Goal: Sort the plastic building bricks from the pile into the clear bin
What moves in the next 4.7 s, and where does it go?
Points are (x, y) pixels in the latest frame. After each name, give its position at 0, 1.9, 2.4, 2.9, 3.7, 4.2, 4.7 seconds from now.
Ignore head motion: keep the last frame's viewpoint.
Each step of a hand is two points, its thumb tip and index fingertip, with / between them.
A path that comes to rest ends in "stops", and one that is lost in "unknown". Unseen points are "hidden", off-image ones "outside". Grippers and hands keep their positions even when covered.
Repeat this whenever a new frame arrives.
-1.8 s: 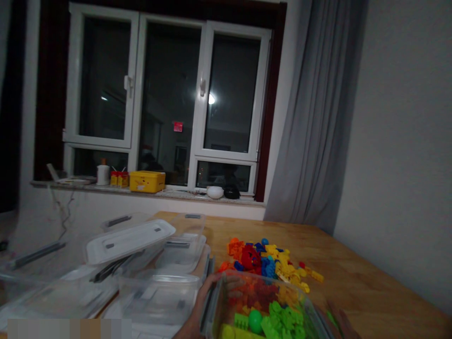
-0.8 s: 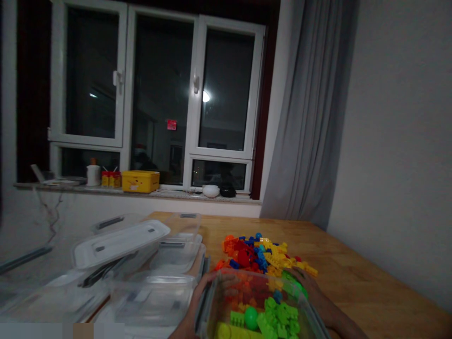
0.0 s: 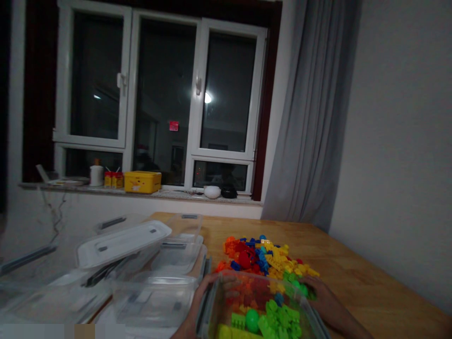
green studded brick: hidden hidden hidden (300, 283) (299, 282) (305, 282) (300, 269)
right hand: (298, 294)/(296, 283) (305, 283)/(304, 275) (305, 286)/(302, 280) (309, 287)/(304, 284) (307, 289)/(303, 284) (314, 278)/(305, 271) (307, 274)/(303, 268)

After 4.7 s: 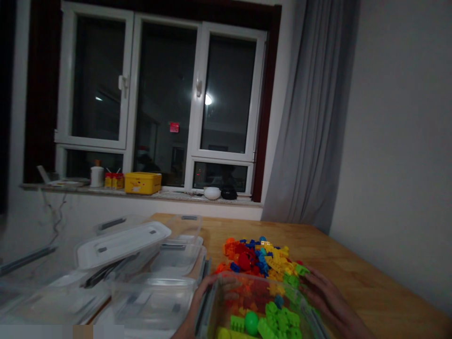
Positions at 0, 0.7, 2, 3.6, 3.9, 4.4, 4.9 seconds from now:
right hand: (307, 275)/(303, 269) (300, 286)/(294, 281) (307, 292)/(303, 290) (306, 305)/(304, 302) (306, 302)/(305, 303) (308, 281)/(303, 281) (301, 310)/(299, 306)

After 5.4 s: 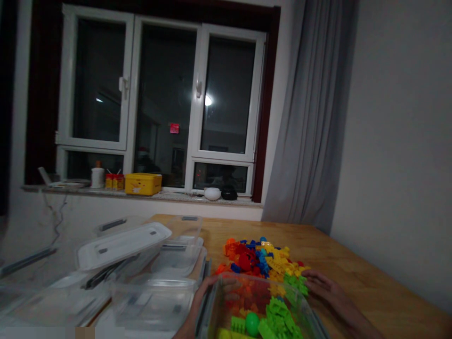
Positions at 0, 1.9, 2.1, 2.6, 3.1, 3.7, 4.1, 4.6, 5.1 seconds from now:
long light green brick: hidden (308, 292) (312, 295) (308, 274) (306, 270) (304, 268) (304, 265) hidden hidden
right hand: (306, 281)/(302, 276) (311, 297)/(303, 285) (309, 293)/(307, 295) (308, 277)/(308, 275) (308, 277)/(309, 275) (310, 272)/(306, 266) (313, 272)/(304, 270) (307, 276)/(298, 280) (304, 286)/(302, 276)

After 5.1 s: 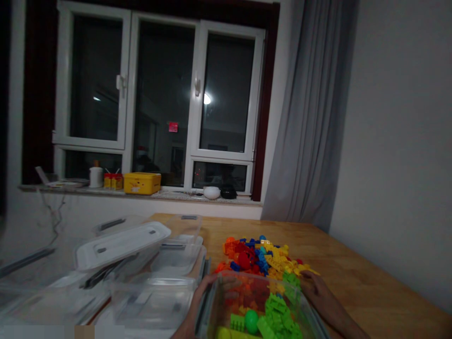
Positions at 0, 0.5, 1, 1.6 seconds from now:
right hand: (302, 283)/(301, 274) (299, 284)/(297, 286) (299, 277)/(297, 277) (301, 281)/(297, 276)

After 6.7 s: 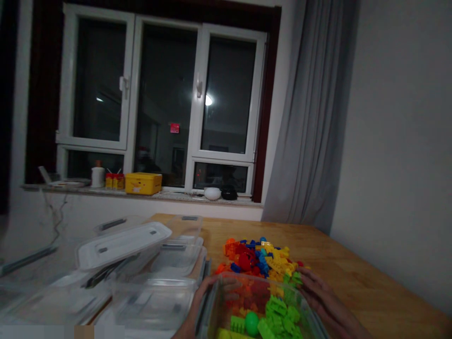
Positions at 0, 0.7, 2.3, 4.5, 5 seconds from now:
right hand: (304, 278)/(298, 271) (307, 295)/(297, 287) (299, 281)/(295, 274) (298, 294)/(295, 285) (299, 290)/(298, 286)

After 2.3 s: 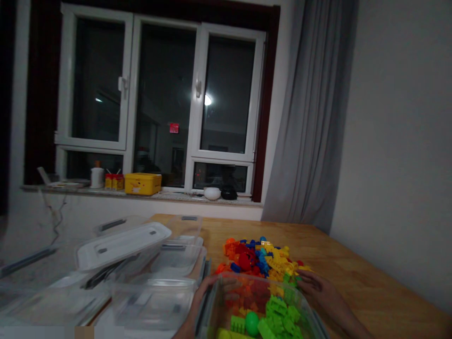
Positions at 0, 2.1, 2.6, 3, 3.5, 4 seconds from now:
right hand: (299, 280)/(295, 274) (298, 294)/(295, 284) (299, 290)/(298, 286) (300, 293)/(298, 290) (303, 279)/(299, 276) (304, 287)/(304, 284)

